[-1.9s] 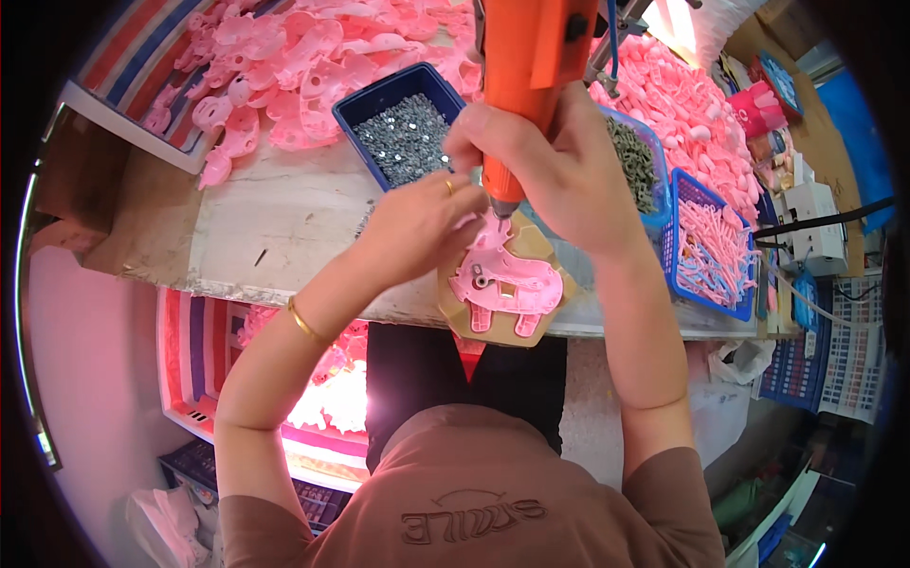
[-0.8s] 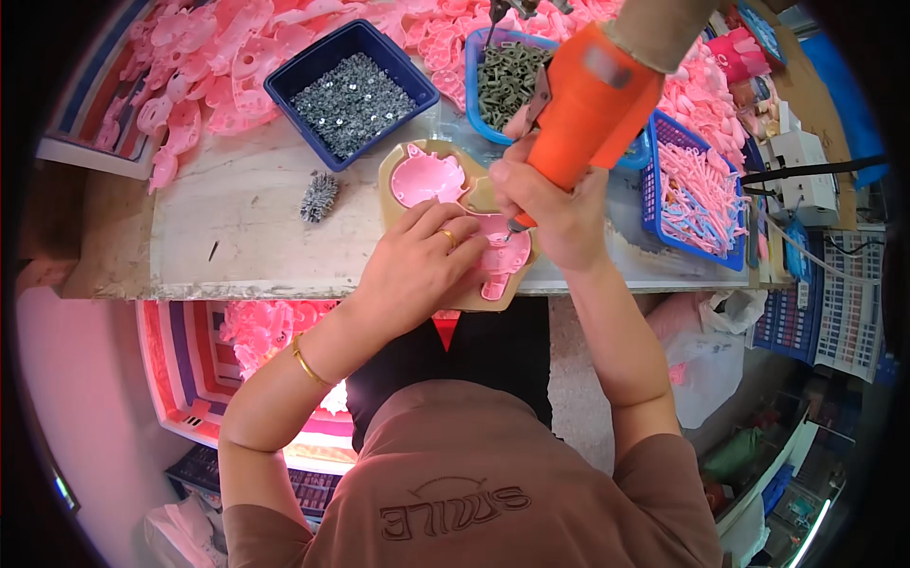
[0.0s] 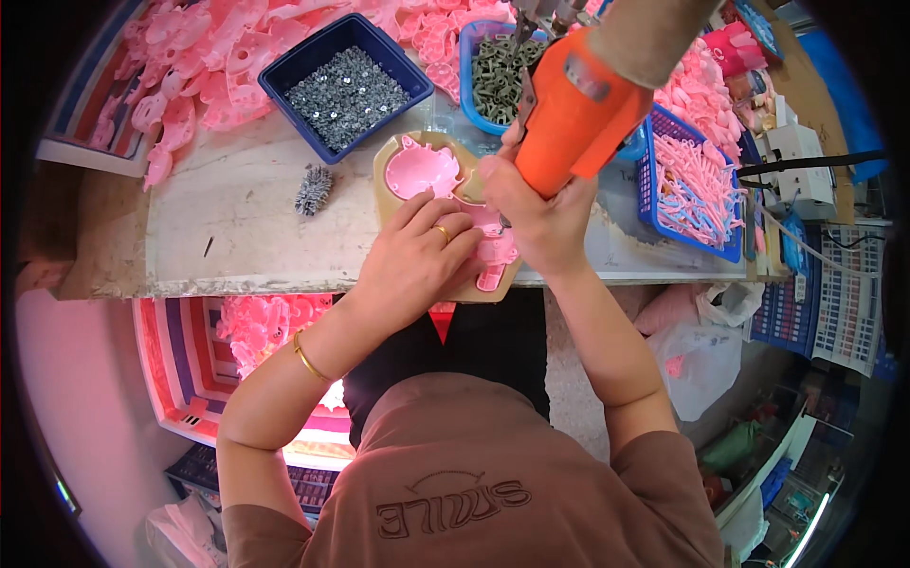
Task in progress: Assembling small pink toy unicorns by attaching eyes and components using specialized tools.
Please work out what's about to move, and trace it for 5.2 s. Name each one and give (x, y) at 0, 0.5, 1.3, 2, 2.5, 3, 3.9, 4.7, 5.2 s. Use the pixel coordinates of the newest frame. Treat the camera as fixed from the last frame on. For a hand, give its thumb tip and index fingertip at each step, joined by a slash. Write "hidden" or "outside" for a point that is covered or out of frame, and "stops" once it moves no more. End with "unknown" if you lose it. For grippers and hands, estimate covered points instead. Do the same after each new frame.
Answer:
orange electric screwdriver: (580, 114) outside stops
black pneumatic screwdriver with blue hose: (547, 17) (552, 31) (561, 66) outside outside stops
pink unicorn leg piece: hidden hidden hidden hidden hidden (542, 86) (474, 277) (491, 275) (491, 275)
pink unicorn leg piece: hidden hidden hidden hidden hidden hidden hidden (484, 234) (434, 260)
left hand: (474, 262)/(470, 237) (448, 271)/(454, 240) (447, 279)/(448, 244) (442, 278)/(446, 252) (258, 396)/(247, 346) (438, 267)/(454, 200) (451, 301)/(486, 266) (412, 277)/(415, 257) (262, 127)/(248, 99)
right hand: (485, 165)/(507, 133) outside outside unknown

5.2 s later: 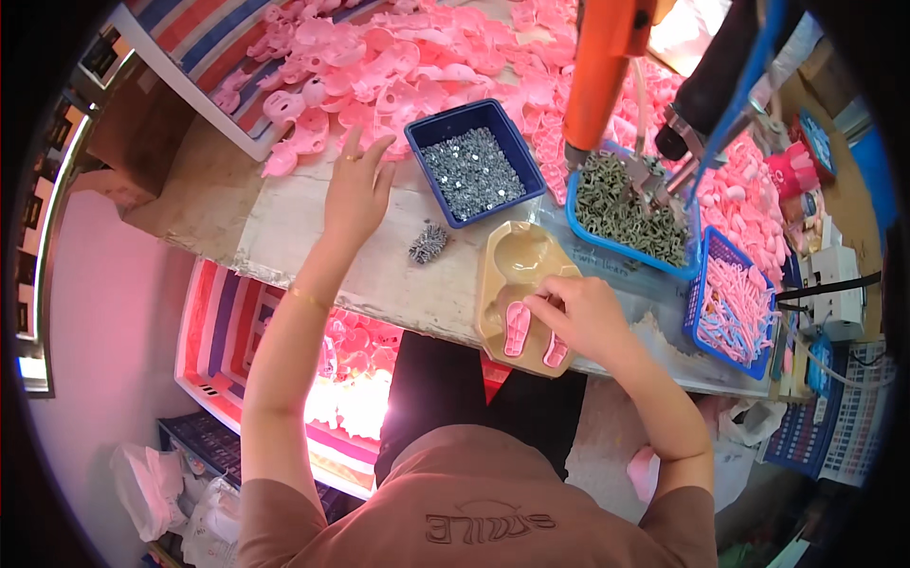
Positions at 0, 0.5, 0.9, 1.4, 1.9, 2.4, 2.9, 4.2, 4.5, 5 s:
pink unicorn body shell: hidden (334, 85) (479, 227) (537, 303) (546, 305) stops
small gray plastic connector: hidden hidden hidden hidden hidden hidden (671, 249) (615, 320) (603, 314) (596, 321)
thin pink plastic lever: hidden hidden hidden hidden hidden hidden hidden (726, 300) (653, 297) (575, 321)
left hand: (389, 169)/(383, 140) (363, 149)/(326, 110) (514, 357)/(512, 306) (494, 333)/(500, 296) (544, 343)/(562, 298) (540, 341)/(553, 296) (553, 327)/(563, 292) (545, 298)/(547, 300) (552, 293)/(550, 300) (557, 301)/(556, 309)
right hand: (525, 304)/(542, 307) (523, 299)/(530, 294) (467, 291)/(493, 230) (554, 349)/(572, 287) (560, 349)/(574, 298) (614, 207)/(625, 207) (647, 247)/(643, 253) (722, 302)/(721, 304) (673, 316)/(669, 314) (594, 334)/(594, 327)

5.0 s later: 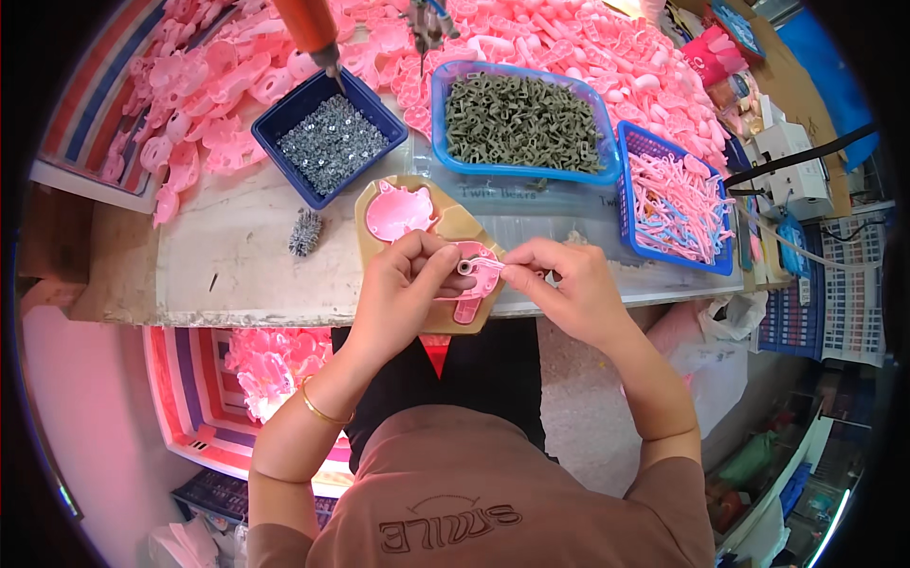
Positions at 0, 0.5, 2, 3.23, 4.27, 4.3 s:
orange electric screwdriver: (306, 23) (306, 23) hidden (410, 17) (459, 68) (466, 73)
pink unicorn body shell: (444, 253) (444, 253) (433, 255) (372, 259) (403, 265) (401, 265)
small gray plastic connector: (464, 267) (451, 285) (409, 272) stops
thin pink plastic lever: (489, 264) (468, 282) (449, 261) (430, 268) stops
left hand: (452, 250)/(458, 258) (437, 257)/(445, 265) (424, 304)/(427, 268) (351, 172)/(343, 164) (437, 265)/(436, 238) (438, 264)/(435, 236)
right hand: (508, 274)/(508, 266) (468, 294)/(464, 275) (473, 268)/(482, 262) (331, 109)/(354, 73) (373, 152)/(367, 120) (384, 159)/(379, 126)

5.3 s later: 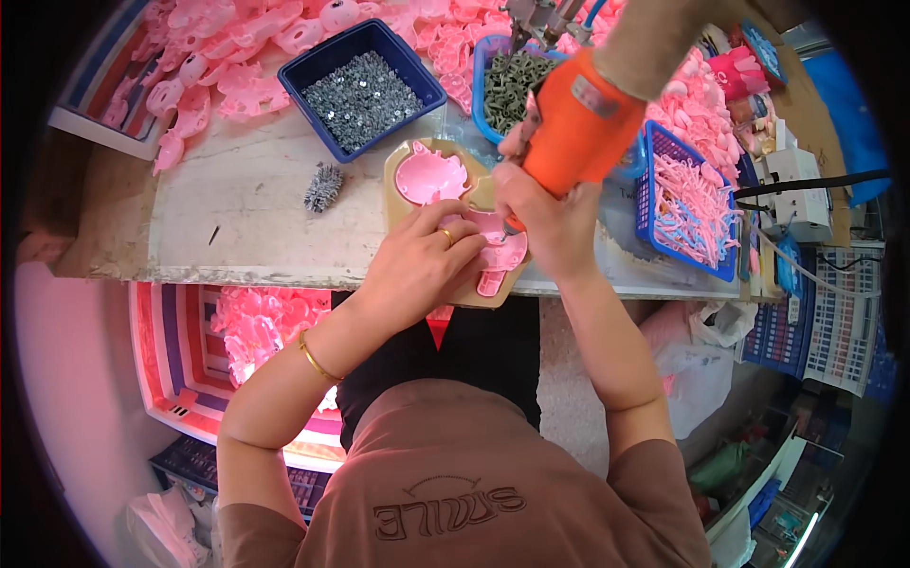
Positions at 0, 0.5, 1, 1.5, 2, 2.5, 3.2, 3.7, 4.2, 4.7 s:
orange electric screwdriver: (580, 128) outside stops
black pneumatic screwdriver with blue hose: (547, 20) (547, 20) (591, 47) (567, 92) (565, 111) (529, 120) outside stops
pink unicorn body shell: (472, 231) (460, 223) (460, 227) (471, 234) (476, 235) (466, 234) (310, 329) hidden hidden hidden
pink unicorn leg piece: hidden hidden hidden hidden hidden hidden hidden (638, 78) (504, 217) (460, 260)
left hand: (473, 265)/(475, 245) (441, 280)/(452, 250) (450, 285)/(463, 245) (455, 281)/(465, 240) (455, 280)/(467, 237) (448, 283)/(458, 245) (288, 389)/(280, 352) (396, 319)/(420, 266) (492, 268)/(521, 236) (453, 301)/(467, 270)
right hand: (503, 174)/(524, 115) (734, 8)/outside unknown

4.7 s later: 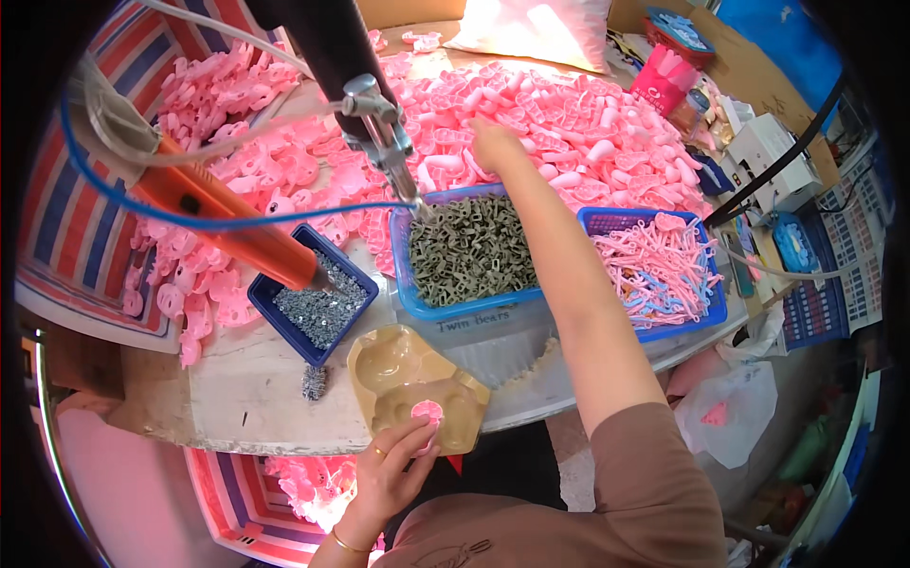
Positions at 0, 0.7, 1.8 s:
pink unicorn leg piece: (425, 420) (432, 428) (447, 429)
left hand: (431, 451)/(429, 429) (438, 456)/(436, 436) (450, 460)/(454, 442)

